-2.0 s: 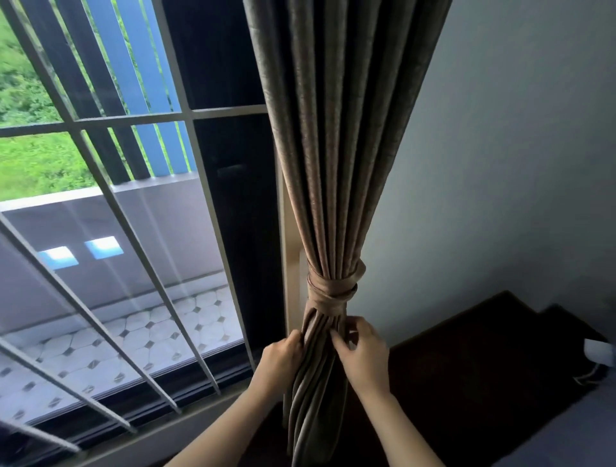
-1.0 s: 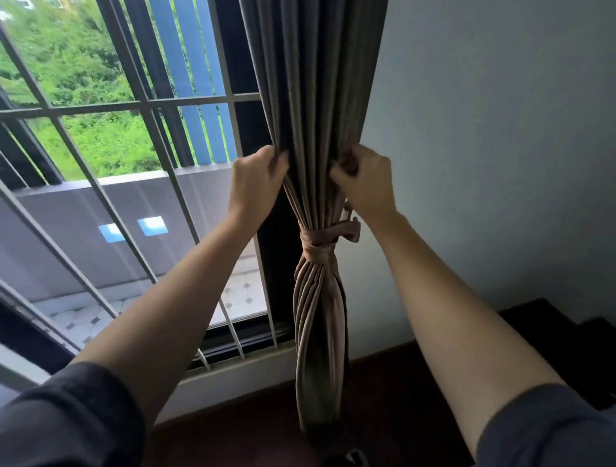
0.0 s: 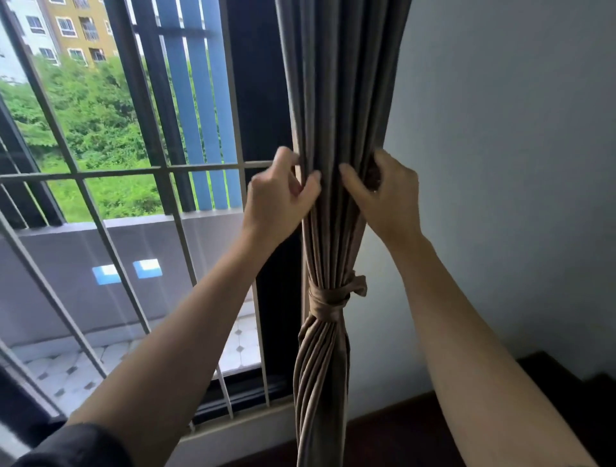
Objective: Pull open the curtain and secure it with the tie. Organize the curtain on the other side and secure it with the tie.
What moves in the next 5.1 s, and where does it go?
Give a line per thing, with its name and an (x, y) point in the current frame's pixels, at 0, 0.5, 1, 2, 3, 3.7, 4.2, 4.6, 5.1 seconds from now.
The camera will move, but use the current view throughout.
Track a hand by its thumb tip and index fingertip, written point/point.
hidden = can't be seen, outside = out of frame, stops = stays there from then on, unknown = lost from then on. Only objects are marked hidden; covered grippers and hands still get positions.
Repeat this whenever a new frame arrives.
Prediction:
brown pleated curtain: (332, 212) (328, 236) (333, 255) hidden hidden hidden hidden hidden hidden
left hand: (304, 180)/(292, 184) (299, 359)/(298, 352) (299, 366)/(294, 374) outside unknown
right hand: (354, 172)/(360, 171) (325, 360)/(331, 357) (335, 369)/(338, 375) outside/(23, 352) unknown

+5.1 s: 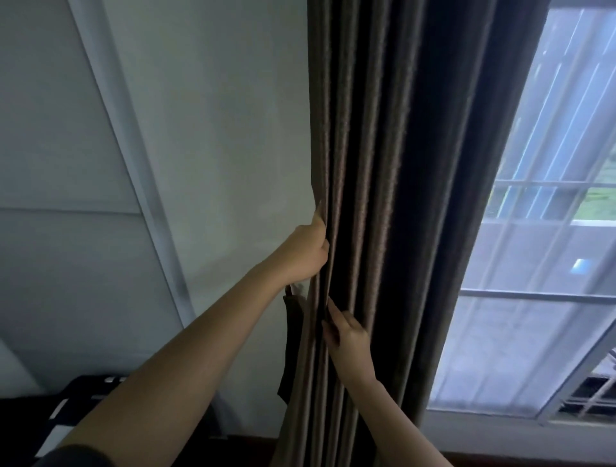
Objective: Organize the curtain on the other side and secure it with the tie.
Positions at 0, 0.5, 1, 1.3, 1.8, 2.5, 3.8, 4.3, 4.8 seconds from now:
brown pleated curtain: (395, 231) (396, 227) (391, 227) (384, 228) (393, 230) (387, 235) (387, 238) (385, 229) (365, 224)
left hand: (327, 234)/(330, 201) (340, 232)/(336, 207) (317, 233)/(317, 210) (311, 235)/(312, 214) (341, 242)/(341, 214) (319, 237)/(317, 208) (331, 250)/(328, 217) (367, 258)/(342, 218) (334, 251)/(326, 217)
right hand: (326, 325)/(327, 296) (334, 306)/(348, 283) (334, 263)/(351, 245) (334, 301)/(337, 285) (321, 315)/(318, 307) (340, 283)/(344, 252) (353, 309)/(353, 274) (324, 334)/(323, 300) (408, 251)/(432, 227)

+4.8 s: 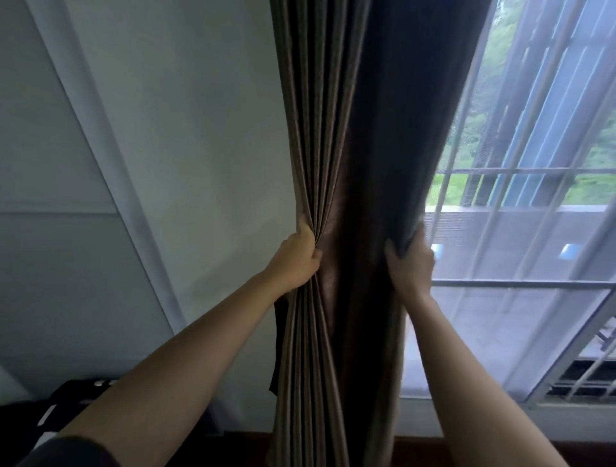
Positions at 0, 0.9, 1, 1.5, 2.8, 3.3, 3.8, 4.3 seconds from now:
brown pleated curtain: (351, 217) (329, 203) (323, 204) (308, 196) (334, 210) (336, 213) (318, 205) (318, 209)
left hand: (317, 247)/(309, 212) (328, 252)/(309, 210) (317, 254)/(304, 211) (295, 257)/(303, 224) (320, 247)/(306, 208) (337, 255)/(319, 215) (333, 243)/(284, 212) (335, 251)/(304, 222)
right hand: (393, 244)/(416, 218) (325, 296)/(315, 287) (333, 276)/(338, 276) (312, 276)/(308, 258) (324, 315)/(311, 303) (306, 316)/(305, 292) (292, 310)/(292, 299) (295, 320)/(300, 290)

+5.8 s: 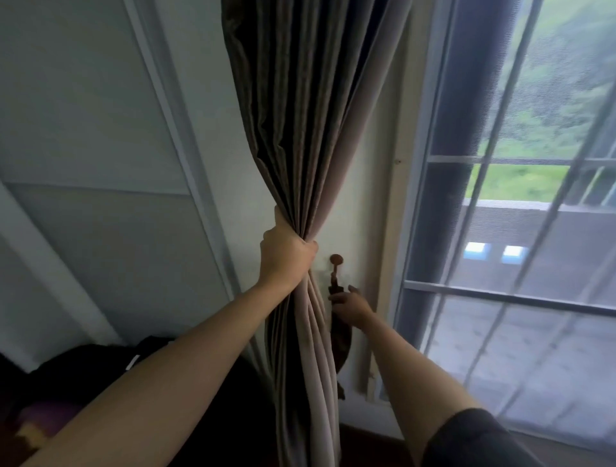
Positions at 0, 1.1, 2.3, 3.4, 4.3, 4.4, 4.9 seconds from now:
brown pleated curtain: (300, 197) (384, 209) (409, 212) (398, 204) (394, 218) (398, 218) (405, 225)
brown fabric curtain tie: (341, 337) (444, 394) (469, 381) (362, 331) (352, 338) (353, 338) (336, 321)
left hand: (312, 232)/(283, 202) (391, 245)/(363, 219) (415, 242)/(383, 220) (407, 246)/(385, 227) (375, 282)/(357, 236) (343, 302)/(332, 269) (341, 308)/(343, 308)
right hand: (334, 307)/(329, 299) (412, 355)/(410, 351) (456, 356)/(425, 332) (364, 318)/(373, 313) (375, 302)/(382, 307) (374, 300)/(384, 307) (378, 300)/(386, 317)

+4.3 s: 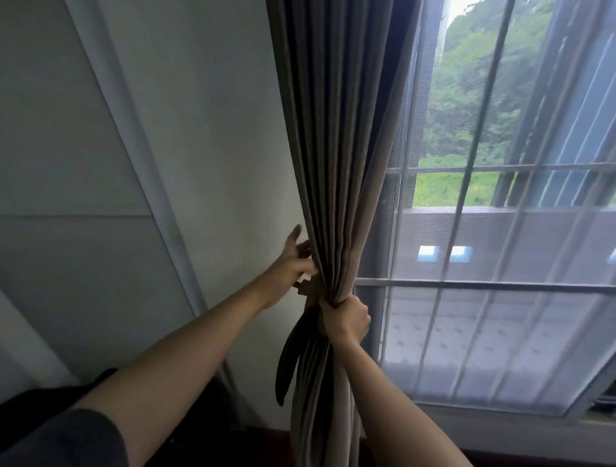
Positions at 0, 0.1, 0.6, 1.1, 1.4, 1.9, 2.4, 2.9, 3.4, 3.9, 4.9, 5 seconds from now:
brown pleated curtain: (337, 221) (339, 221) (346, 227) (343, 228) (343, 235) (341, 242) (343, 240) (344, 237) (349, 239) (337, 248) (331, 245) (333, 244)
brown fabric curtain tie: (306, 325) (307, 326) (294, 316) (320, 304) (325, 312) (336, 312) (341, 308) (349, 312) (367, 316) (346, 323) (331, 322) (333, 326)
left hand: (321, 275)/(306, 238) (298, 298)/(288, 271) (299, 306)/(302, 307) (314, 306)/(320, 302) (334, 322)/(344, 310) (356, 323)/(352, 312) (355, 314)/(351, 310) (357, 318)/(352, 312) (360, 318)/(347, 307) (346, 334)/(320, 325) (333, 332)/(324, 332) (335, 333)/(324, 330)
right hand: (326, 295)/(334, 300) (325, 293)/(335, 300) (329, 293)/(337, 308) (324, 297)/(337, 308) (324, 299)/(338, 297) (328, 304)/(332, 284) (359, 305)/(341, 296) (359, 320)/(363, 327) (372, 319)/(373, 319) (353, 323)/(361, 329) (324, 306)/(341, 300) (328, 308)/(344, 303)

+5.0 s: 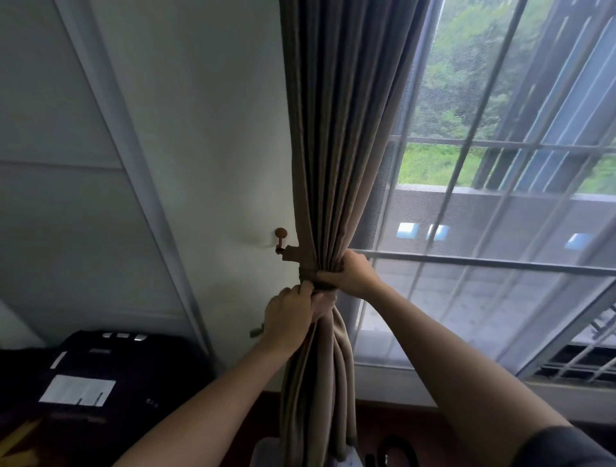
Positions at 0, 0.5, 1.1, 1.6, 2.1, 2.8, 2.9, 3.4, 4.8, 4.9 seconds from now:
brown pleated curtain: (324, 212) (334, 208) (348, 204) (352, 204) (349, 202) (347, 205) (346, 205) (341, 206) (337, 240) (334, 239)
brown fabric curtain tie: (320, 294) (313, 296) (312, 281) (318, 273) (319, 266) (319, 268) (318, 269) (316, 269) (323, 269) (323, 269)
left hand: (322, 301)/(311, 297) (301, 298)/(288, 297) (286, 274)/(280, 280) (282, 263)/(285, 263) (283, 244)/(277, 242) (280, 247)/(279, 245) (282, 250)/(280, 249) (280, 260)/(276, 252) (313, 333)/(315, 329) (310, 333)/(310, 334)
right hand: (316, 276)/(332, 272) (327, 274)/(332, 265) (340, 262)/(345, 248) (350, 256)/(355, 246) (345, 254)/(350, 246) (343, 254)/(348, 245) (341, 253)/(347, 245) (336, 257)/(343, 251) (326, 334)/(338, 324) (326, 331)/(340, 322)

